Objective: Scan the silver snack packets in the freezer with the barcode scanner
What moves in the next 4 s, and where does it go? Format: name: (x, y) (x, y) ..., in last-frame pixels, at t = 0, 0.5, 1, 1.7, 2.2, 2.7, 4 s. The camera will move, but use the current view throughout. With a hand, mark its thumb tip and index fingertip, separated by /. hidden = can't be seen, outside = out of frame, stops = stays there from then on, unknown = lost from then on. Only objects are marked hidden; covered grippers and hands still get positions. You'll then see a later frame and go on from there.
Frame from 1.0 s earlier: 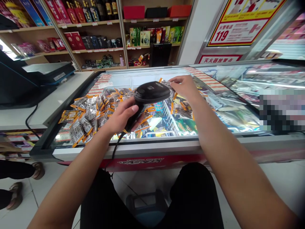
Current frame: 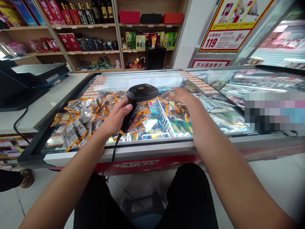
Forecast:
black and yellow barcode scanner: (137, 101) (144, 105) (143, 105) (142, 103) (143, 103) (145, 107) (143, 106)
silver snack packet with orange ends: (168, 96) (162, 81) (160, 82) (160, 108) (160, 108) hidden hidden
silver snack packet with orange ends: hidden hidden hidden (177, 108) (177, 93) (165, 89) hidden
left hand: (136, 104)/(135, 109) (143, 111)/(140, 114) (143, 110)/(138, 115) (142, 108)/(140, 112) (140, 108)/(141, 110) (143, 113)/(143, 115) (141, 113)/(140, 114)
right hand: (167, 99)/(171, 92) (159, 82)/(162, 73) (156, 82)/(160, 74) (170, 113)/(170, 105) (167, 93)/(174, 91) (160, 79)/(164, 79) (182, 93)/(188, 90)

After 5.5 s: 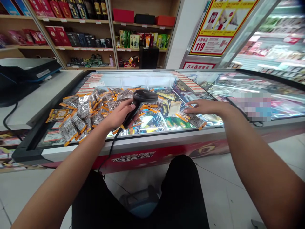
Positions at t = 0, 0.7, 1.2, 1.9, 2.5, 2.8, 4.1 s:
black and yellow barcode scanner: (141, 103) (137, 99) (132, 94) (135, 97) (136, 98) (140, 102) (152, 120)
silver snack packet with orange ends: (191, 113) (167, 96) (156, 95) hidden hidden hidden hidden
silver snack packet with orange ends: (196, 122) (196, 122) (196, 122) (196, 122) (187, 96) (173, 86) hidden
left hand: (137, 107)/(136, 108) (134, 102)/(134, 106) (130, 97)/(131, 101) (133, 100)/(132, 102) (133, 101)/(133, 105) (137, 105)/(137, 109) (145, 125)/(129, 94)
right hand: (182, 111)/(184, 104) (167, 92)/(170, 83) (155, 87)/(158, 83) (172, 105)/(174, 101) (182, 95)/(187, 89) (168, 88)/(170, 86) (174, 106)/(187, 84)

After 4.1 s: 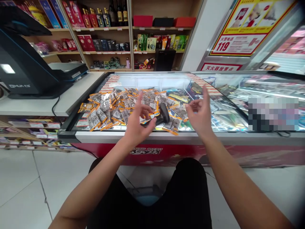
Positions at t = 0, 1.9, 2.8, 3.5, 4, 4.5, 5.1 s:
black and yellow barcode scanner: (162, 115) hidden (154, 93) (182, 88) (190, 91) (182, 94) (175, 100)
pile of silver snack packets: (117, 108) (129, 108) (124, 106) (128, 105) stops
left hand: (156, 120)/(145, 93) (111, 117)/(98, 102) (126, 119)/(114, 102) (109, 116)/(100, 104) (102, 119)/(98, 108) stops

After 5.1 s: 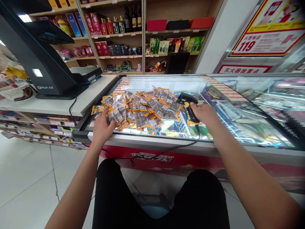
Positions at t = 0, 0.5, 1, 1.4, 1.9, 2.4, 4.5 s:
black and yellow barcode scanner: (189, 105) (189, 106) (185, 105) (185, 105) (200, 97) (210, 91) (295, 87)
silver snack packet with orange ends: hidden hidden hidden hidden hidden (97, 112) (201, 102)
left hand: (112, 121)/(110, 110) (112, 120)/(110, 111) (103, 96)/(116, 120) (118, 96)/(131, 120) (111, 122)/(108, 115) (105, 112)/(91, 105) (203, 102)/(198, 93)
right hand: (189, 105)/(193, 114) (188, 106)/(194, 114) (206, 84)/(188, 113) (179, 95)/(175, 119) unknown

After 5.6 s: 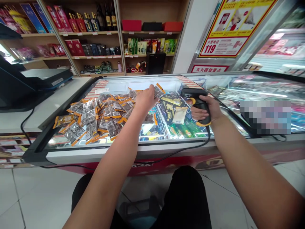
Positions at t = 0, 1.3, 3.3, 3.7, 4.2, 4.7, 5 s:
black and yellow barcode scanner: (198, 102) (228, 89) (210, 93) (218, 91) (206, 95) (189, 109) (190, 108)
silver snack packet with orange ends: (157, 92) (194, 108) hidden hidden hidden hidden hidden
silver snack packet with orange ends: hidden hidden (168, 102) (185, 106) hidden hidden hidden
left hand: (157, 100)/(155, 94) (189, 123)/(187, 110) (168, 105)/(165, 98) (185, 120)/(186, 113) (146, 101)/(142, 96) (157, 94)/(153, 85) (158, 95)/(154, 86)
right hand: (196, 96)/(193, 104) (239, 89)/(227, 92) (207, 91)/(205, 95) (222, 90)/(219, 92) (206, 92)/(201, 96) (186, 108)/(184, 114) (186, 108)/(186, 114)

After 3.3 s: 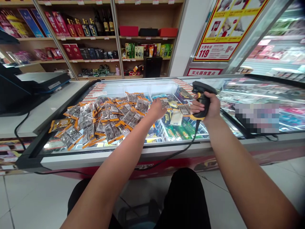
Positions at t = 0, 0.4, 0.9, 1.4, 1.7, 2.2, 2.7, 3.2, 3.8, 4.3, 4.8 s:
black and yellow barcode scanner: (204, 95) (211, 94) (200, 97) (185, 111) (185, 110) (209, 95) (205, 95) (188, 107) (188, 107) (188, 107) (196, 99)
silver snack packet with orange ends: (164, 104) (181, 108) hidden hidden hidden hidden hidden hidden hidden hidden hidden
silver snack packet with orange ends: hidden hidden hidden (150, 98) (151, 100) (172, 107) hidden hidden hidden hidden hidden
silver snack packet with orange ends: hidden hidden hidden hidden hidden hidden hidden (152, 97) (155, 95) (156, 94) (177, 116)
left hand: (165, 108)/(161, 100) (182, 122)/(182, 115) (143, 104)/(139, 99) (153, 96)/(149, 88) (155, 97)/(150, 89) (168, 114)/(169, 108) (154, 105)/(152, 100) (149, 97)/(149, 94) (154, 96)/(151, 92) (155, 97)/(152, 92) (172, 119)/(173, 115)
right hand: (201, 94)/(200, 97) (215, 92)/(212, 94) (200, 95)/(196, 99) (181, 110)/(180, 116) (182, 110)/(182, 116) (206, 92)/(207, 95) (207, 93)/(203, 95) (183, 105)/(184, 110) (184, 105)/(184, 112) (183, 106)/(183, 112) (192, 96)/(191, 100)

